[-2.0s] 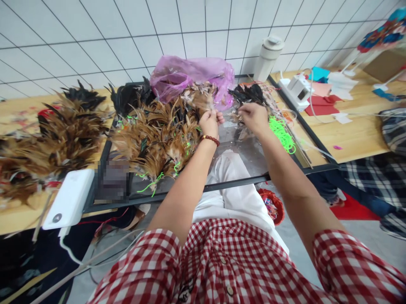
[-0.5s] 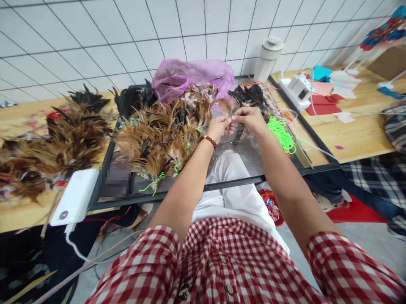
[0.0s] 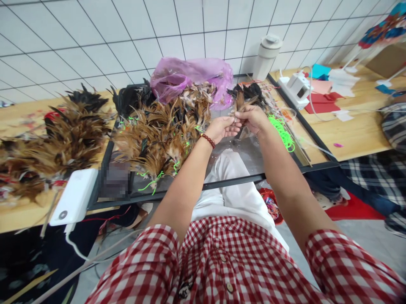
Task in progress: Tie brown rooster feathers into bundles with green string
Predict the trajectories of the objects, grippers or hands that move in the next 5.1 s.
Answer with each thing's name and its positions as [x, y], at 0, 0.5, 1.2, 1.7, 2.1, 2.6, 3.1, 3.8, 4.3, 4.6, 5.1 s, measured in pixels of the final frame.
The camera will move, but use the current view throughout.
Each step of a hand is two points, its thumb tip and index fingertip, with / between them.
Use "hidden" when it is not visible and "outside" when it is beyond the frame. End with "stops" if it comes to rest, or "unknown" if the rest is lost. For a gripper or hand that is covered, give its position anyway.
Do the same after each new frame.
small bunch of brown rooster feathers: [240, 101] [216, 98] [227, 103] [222, 103] [220, 100] [223, 102] [228, 103] [216, 104] [227, 104] [232, 107] [218, 102]
left hand: [240, 117]/[239, 123] [222, 110]/[224, 113] [230, 116]/[229, 121] [226, 115]/[226, 119] [228, 112]/[226, 116] [226, 115]/[227, 118] [224, 116]/[226, 119] [220, 113]/[222, 116] [227, 118]/[229, 122] [230, 121]/[231, 126] [222, 114]/[223, 118]
right hand: [229, 115]/[239, 116] [240, 124]/[239, 120] [235, 118]/[227, 112] [259, 95]/[255, 92] unknown

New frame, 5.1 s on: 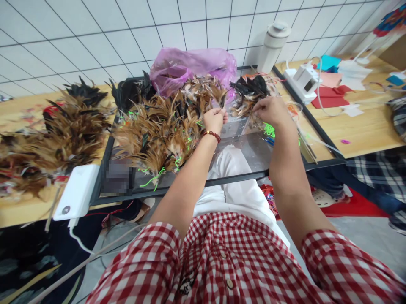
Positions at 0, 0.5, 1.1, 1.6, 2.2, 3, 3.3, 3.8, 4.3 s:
small bunch of brown rooster feathers: [220, 96] [229, 100] [239, 94] [219, 92] [224, 95] [236, 103] [218, 96] [222, 98] [214, 96]
left hand: [225, 109]/[226, 113] [232, 112]/[234, 115] [239, 112]/[239, 114] [227, 100]/[228, 103] [229, 104]/[230, 108] [237, 113]/[235, 118] [226, 103]/[225, 108] [228, 106]/[227, 110] [224, 102]/[224, 107]
right hand: [252, 109]/[250, 111] [238, 112]/[240, 115] [231, 111]/[237, 108] [235, 108]/[234, 100] [235, 103]/[241, 105] [235, 106]/[237, 109] [234, 112]/[233, 110] [223, 111]/[224, 105] [235, 101]/[234, 111]

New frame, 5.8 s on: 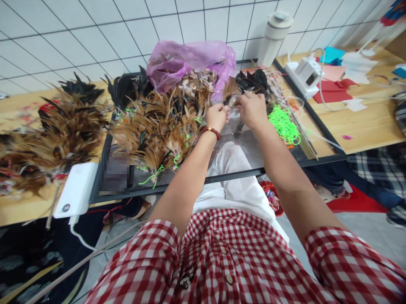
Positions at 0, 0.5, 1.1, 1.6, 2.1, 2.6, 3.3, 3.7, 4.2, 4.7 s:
small bunch of brown rooster feathers: [229, 93] [225, 93] [206, 86] [232, 91] [230, 90] [218, 92] [228, 95] [223, 96] [245, 93] [223, 92]
right hand: [237, 105]/[235, 106] [226, 109]/[231, 93] [237, 113]/[236, 111] [233, 110]/[231, 110] [244, 98]/[240, 98] [236, 103]/[236, 106] [231, 102]/[230, 101] [228, 104]/[231, 92] [232, 96]/[236, 105] [224, 109]/[230, 92]

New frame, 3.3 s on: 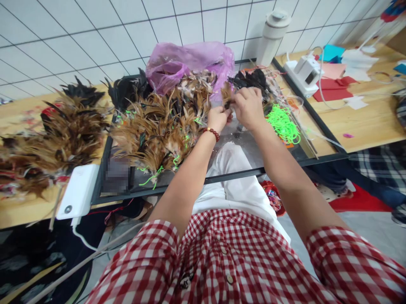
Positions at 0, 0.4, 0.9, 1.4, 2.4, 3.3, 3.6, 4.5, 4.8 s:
small bunch of brown rooster feathers: [227, 95] [222, 97] [244, 93] [222, 93] [208, 91] [226, 93] [228, 95] [219, 94] [226, 97]
left hand: [231, 109]/[229, 114] [228, 104]/[227, 107] [240, 106]/[241, 113] [230, 101]/[233, 103] [220, 99]/[222, 104] [227, 109]/[227, 114] unknown
right hand: [230, 102]/[229, 101] [227, 104]/[230, 92] [231, 96]/[235, 105] [223, 110]/[229, 92] [239, 109]/[240, 111] [231, 105]/[228, 108] [236, 101]/[233, 105] [229, 105]/[229, 108] [228, 105]/[229, 109]

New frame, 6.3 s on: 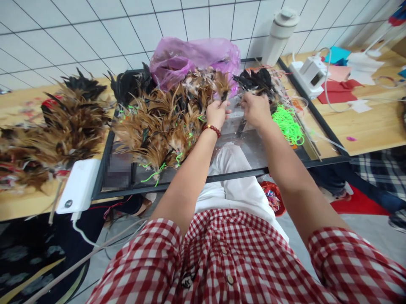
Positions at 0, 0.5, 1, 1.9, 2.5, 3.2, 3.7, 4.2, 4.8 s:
small bunch of brown rooster feathers: [222, 87] [223, 88] [230, 93] [223, 90] [235, 94] [224, 91] [229, 91] [236, 96] [223, 91]
left hand: [227, 102]/[229, 105] [228, 102]/[230, 105] [233, 108]/[235, 112] [227, 106]/[230, 108] [235, 111]/[235, 116] [232, 103]/[231, 108] [234, 104]/[234, 108] [237, 110]/[237, 114] [234, 101]/[234, 107]
right hand: [242, 102]/[239, 105] [233, 104]/[232, 104] [237, 103]/[234, 106] [246, 109]/[246, 111] [238, 107]/[234, 109] [255, 115]/[252, 116] [243, 107]/[237, 109] [240, 108]/[236, 110] [242, 102]/[237, 104]

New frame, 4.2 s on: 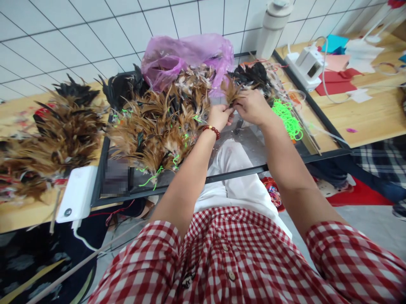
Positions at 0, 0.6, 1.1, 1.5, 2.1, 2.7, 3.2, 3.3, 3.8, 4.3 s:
small bunch of brown rooster feathers: [231, 93] [217, 89] [224, 88] [205, 85] [223, 88] [219, 88] [223, 89] [218, 87] [217, 87] [222, 89]
left hand: [233, 107]/[233, 112] [229, 98]/[230, 104] [230, 102]/[230, 108] [217, 94]/[218, 100] [226, 104]/[225, 107] [227, 102]/[226, 108] [230, 104]/[228, 109] [226, 102]/[226, 107] [226, 101]/[226, 106] [234, 101]/[231, 107]
right hand: [236, 106]/[231, 108] [237, 99]/[233, 101] [234, 101]/[231, 102] [229, 112]/[225, 110] [230, 109]/[227, 108] [232, 101]/[229, 103] [241, 94]/[236, 95] [257, 84]/[256, 90] [244, 95]/[246, 99] [234, 89]/[238, 93]

